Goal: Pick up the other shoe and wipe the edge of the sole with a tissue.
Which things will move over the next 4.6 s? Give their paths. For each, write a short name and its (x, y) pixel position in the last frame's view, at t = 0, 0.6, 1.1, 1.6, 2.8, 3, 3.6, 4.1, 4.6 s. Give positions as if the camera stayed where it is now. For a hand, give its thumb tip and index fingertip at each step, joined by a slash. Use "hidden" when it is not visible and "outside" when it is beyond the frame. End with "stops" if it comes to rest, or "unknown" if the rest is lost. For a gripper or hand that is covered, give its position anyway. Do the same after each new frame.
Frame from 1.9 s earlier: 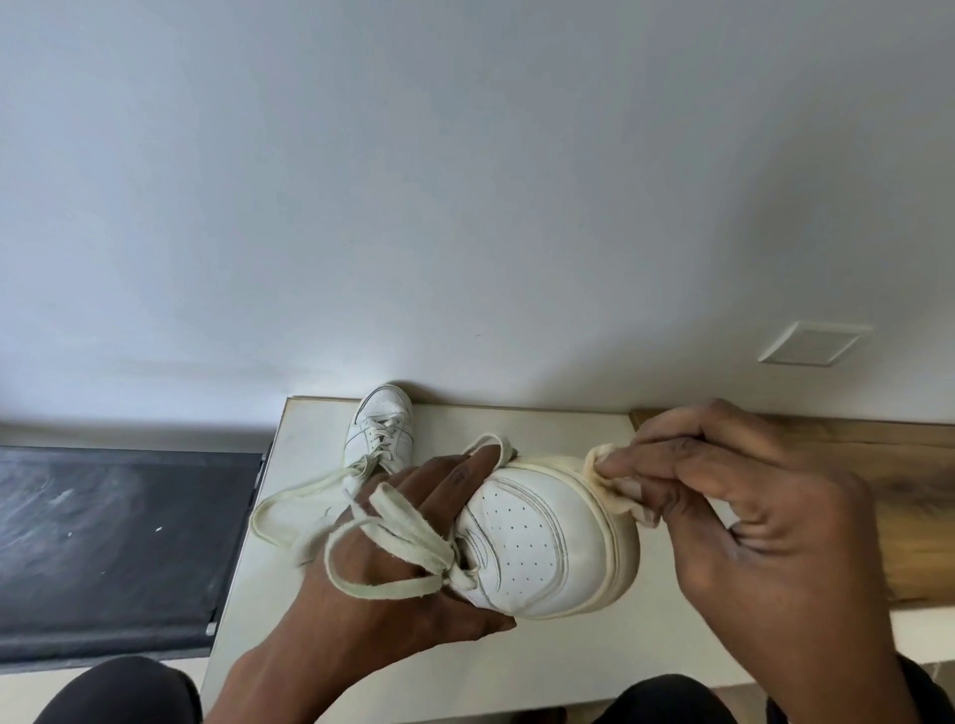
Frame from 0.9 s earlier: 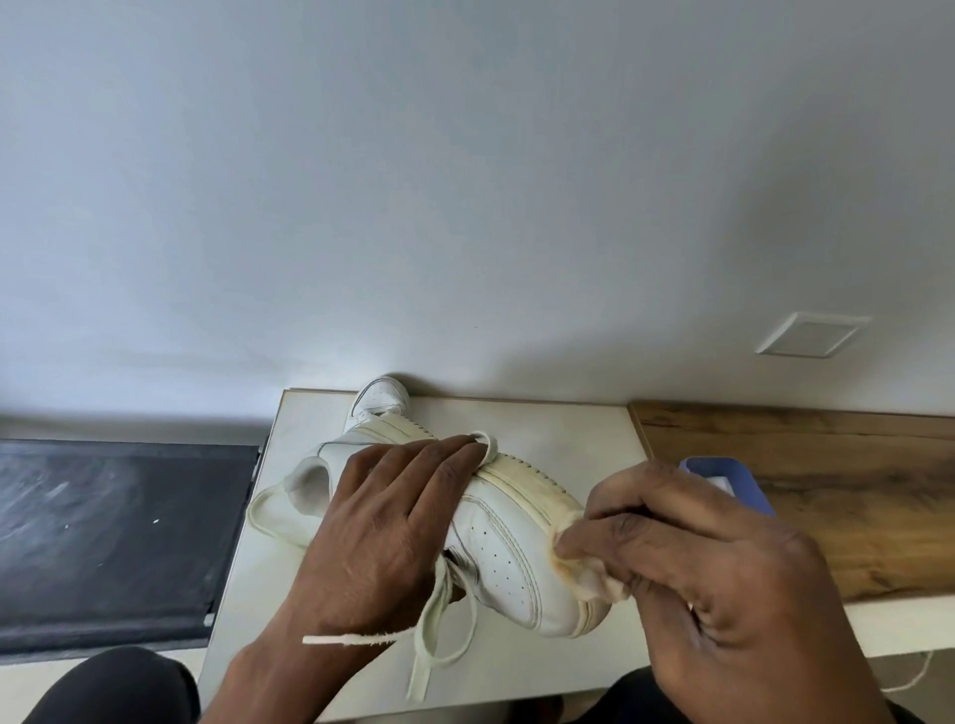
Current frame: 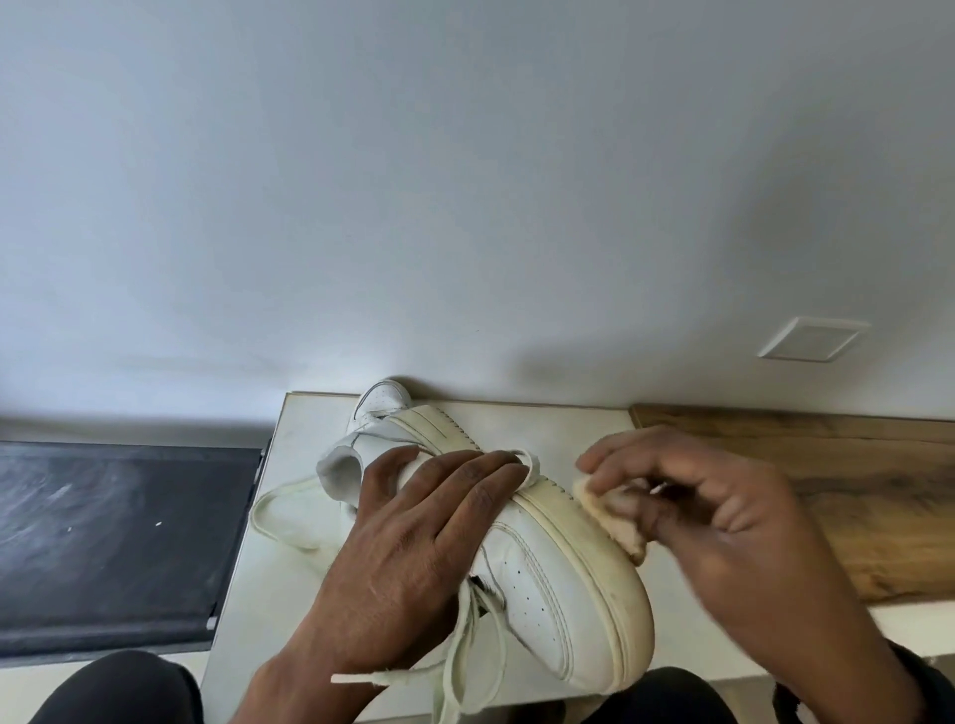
white sneaker: (492, 540) (506, 549) (537, 517) (485, 501) (445, 521) (432, 517) (427, 513) (421, 510) (429, 515)
crumpled stained tissue: (612, 515) (656, 610) (664, 599) (559, 612) (560, 608) (593, 591) (507, 579) (495, 584) (479, 565)
left hand: (478, 557)/(516, 465) (454, 508)/(529, 487) (448, 501)/(466, 426) (532, 540)/(422, 410) (443, 459)/(447, 465) (430, 448)/(435, 454) (429, 448)/(431, 450) (419, 450)/(418, 442) (423, 454)/(431, 449)
right hand: (585, 507)/(587, 501) (634, 520)/(609, 598) (639, 547)/(574, 578) (523, 532)/(492, 526) (539, 531)/(517, 572) (574, 528)/(558, 544) (510, 589)/(488, 558) (469, 616)/(468, 561) (480, 566)/(477, 554)

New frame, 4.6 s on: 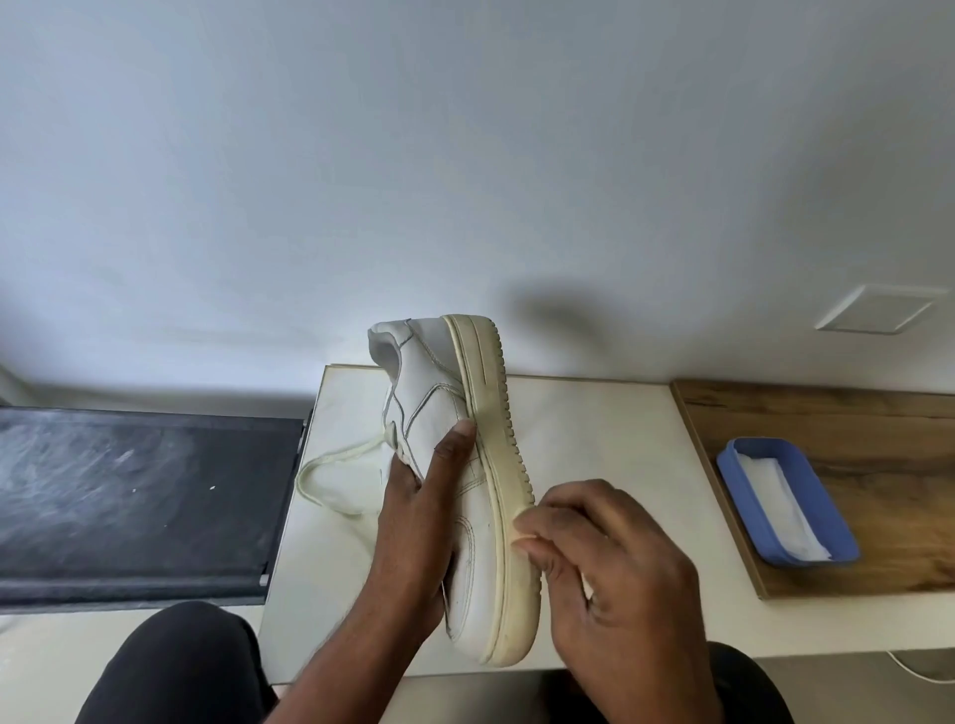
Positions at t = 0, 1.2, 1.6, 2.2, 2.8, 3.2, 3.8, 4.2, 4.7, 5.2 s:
white sneaker: (472, 485) (478, 477) (483, 484) (482, 480) (486, 492) (496, 496) (500, 502) (499, 508) (496, 514) (492, 515)
crumpled stained tissue: (525, 534) (517, 531) (533, 499) (541, 484) (510, 517) (540, 481) (554, 461) (532, 473) (525, 485) (523, 475)
left hand: (466, 424)/(472, 420) (462, 427)/(466, 415) (472, 431)/(480, 431) (463, 416)/(482, 419) (487, 423)/(489, 430) (493, 422)/(497, 418) (504, 424)/(487, 417) (511, 433)/(496, 423) (506, 434)/(498, 424) (506, 437)/(497, 433)
right hand: (525, 536)/(523, 524) (520, 528)/(506, 518) (533, 499)/(524, 490) (526, 494)/(519, 469) (510, 508)/(499, 506) (538, 477)/(529, 473) (539, 459)/(542, 446) (529, 461)/(526, 461) (517, 477)/(513, 473) (515, 466)/(516, 465)

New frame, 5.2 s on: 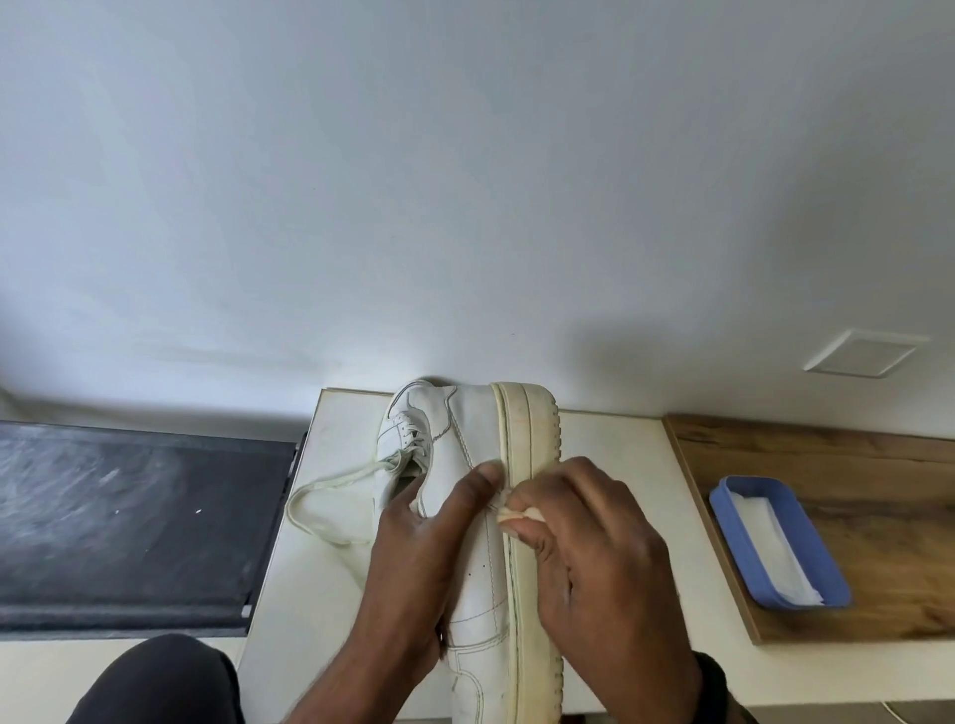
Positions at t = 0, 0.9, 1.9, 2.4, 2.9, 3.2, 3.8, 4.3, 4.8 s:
white sneaker: (489, 552) (520, 547) (516, 507) (522, 493) (537, 508) (519, 508) (538, 510) (519, 491) (499, 478)
crumpled stained tissue: (522, 514) (595, 446) (621, 430) (656, 452) (683, 470) (656, 521) (672, 484) (665, 492) (641, 487)
left hand: (506, 474)/(496, 467) (526, 496)/(497, 456) (558, 533)/(501, 453) (560, 545)/(510, 448) (579, 578)/(542, 457) (537, 555)/(512, 457) (548, 538)/(541, 483) (535, 527)/(562, 494) (533, 517)/(568, 499)
right hand: (515, 504)/(516, 503) (579, 435)/(584, 434) (608, 421)/(608, 420) (645, 436)/(646, 434) (666, 449)/(658, 454) (633, 518)/(617, 514) (651, 490)/(640, 484) (647, 497)/(632, 492) (621, 496)/(609, 495)

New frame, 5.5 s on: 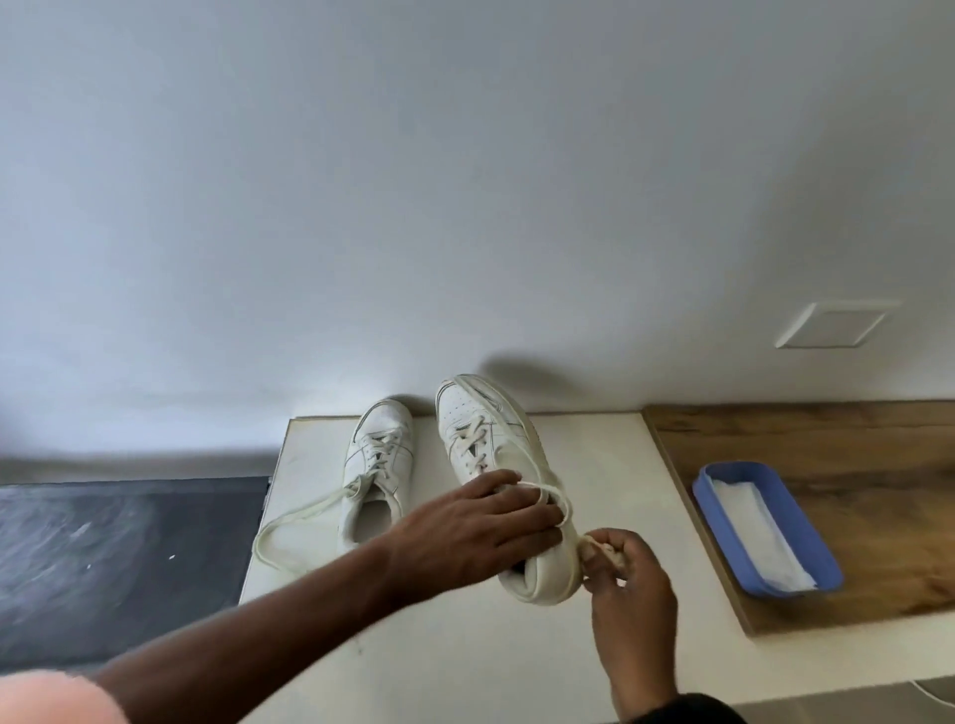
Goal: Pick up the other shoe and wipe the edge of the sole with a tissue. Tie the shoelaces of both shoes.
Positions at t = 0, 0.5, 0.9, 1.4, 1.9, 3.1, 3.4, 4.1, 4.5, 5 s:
white sneaker: (504, 470) (483, 490) stops
crumpled stained tissue: (604, 554) (530, 585) (541, 561) (748, 592) outside hidden hidden hidden hidden hidden
left hand: (525, 526)/(552, 522) (499, 531)/(520, 531) (471, 537)/(523, 490) (715, 574)/(729, 571) outside outside outside (478, 564)/(424, 444) (411, 538)/(360, 457) (417, 546)/(378, 472)
right hand: (580, 549)/(582, 540) (521, 585)/(519, 581) (525, 557)/(526, 548) (740, 585)/(749, 575) outside outside outside (495, 584)/(611, 447) (427, 545)/(483, 432) (434, 550)/(481, 449)

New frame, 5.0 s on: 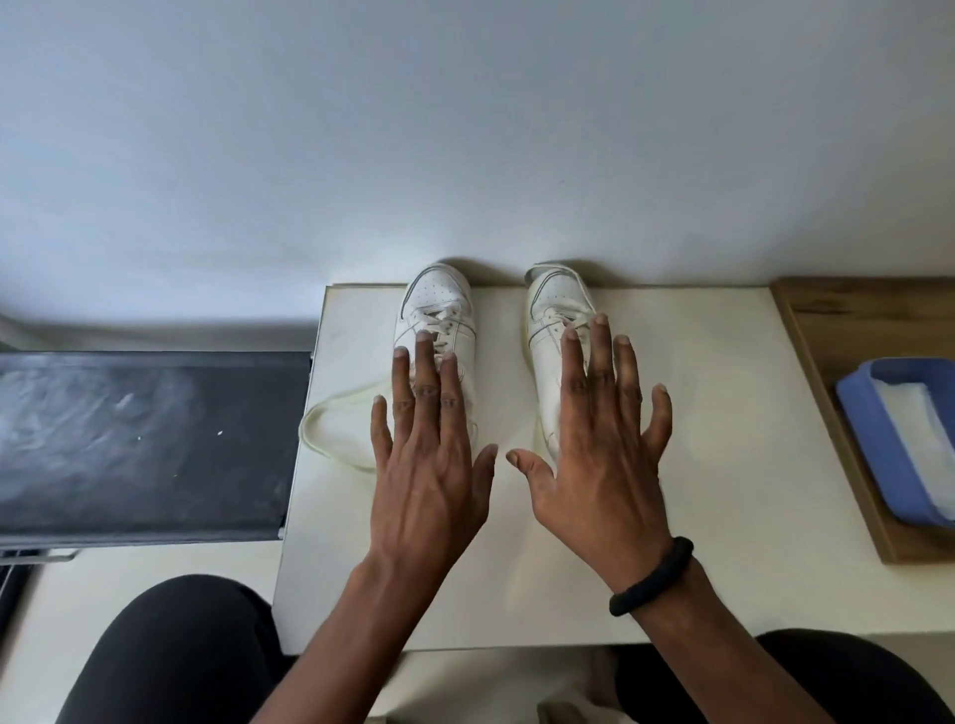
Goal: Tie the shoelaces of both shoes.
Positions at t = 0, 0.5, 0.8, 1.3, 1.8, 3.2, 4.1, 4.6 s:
white sneaker: (560, 351) (574, 359) (585, 369) (633, 377) (646, 391) stops
white sneaker: (437, 340) (435, 369) (460, 383) (529, 390) (526, 388) (521, 426) (525, 428) (517, 432)
left hand: (489, 446)/(438, 358) (479, 465)/(426, 379) (519, 487)/(462, 391) (576, 495)/(500, 408) (499, 454)/(504, 420) (523, 440)/(515, 419) (280, 331)/(276, 352) (351, 369)/(230, 358)
right hand: (511, 454)/(581, 334) (538, 471)/(532, 418) (594, 478)/(566, 431) (622, 514)/(592, 454) (515, 436)/(508, 386) (543, 423)/(528, 391) (775, 340)/(766, 301) (673, 374)/(708, 301)

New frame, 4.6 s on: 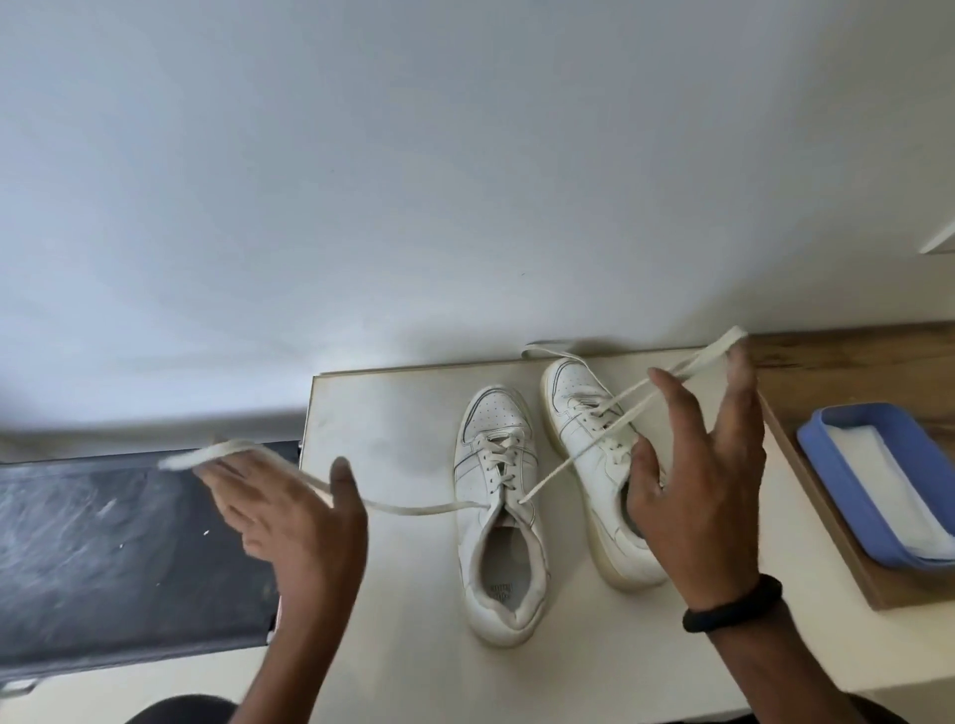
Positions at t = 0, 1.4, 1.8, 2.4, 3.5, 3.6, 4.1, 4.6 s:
white sneaker: (500, 515) (499, 529) (502, 529) (504, 527) (496, 534) stops
left hand: (340, 459)/(223, 459) (432, 524)/(429, 542) (442, 477)/(451, 511) (524, 510)/(520, 533) (442, 480)/(470, 494) (471, 503)/(486, 515) (502, 527)/(494, 531) (489, 516)/(487, 523)
right hand: (641, 442)/(660, 375) (608, 501)/(614, 525) (623, 442)/(596, 456) (577, 435)/(561, 433) (517, 492)/(503, 509) (547, 477)/(530, 499) (878, 372)/(829, 405) (514, 511)/(494, 488)

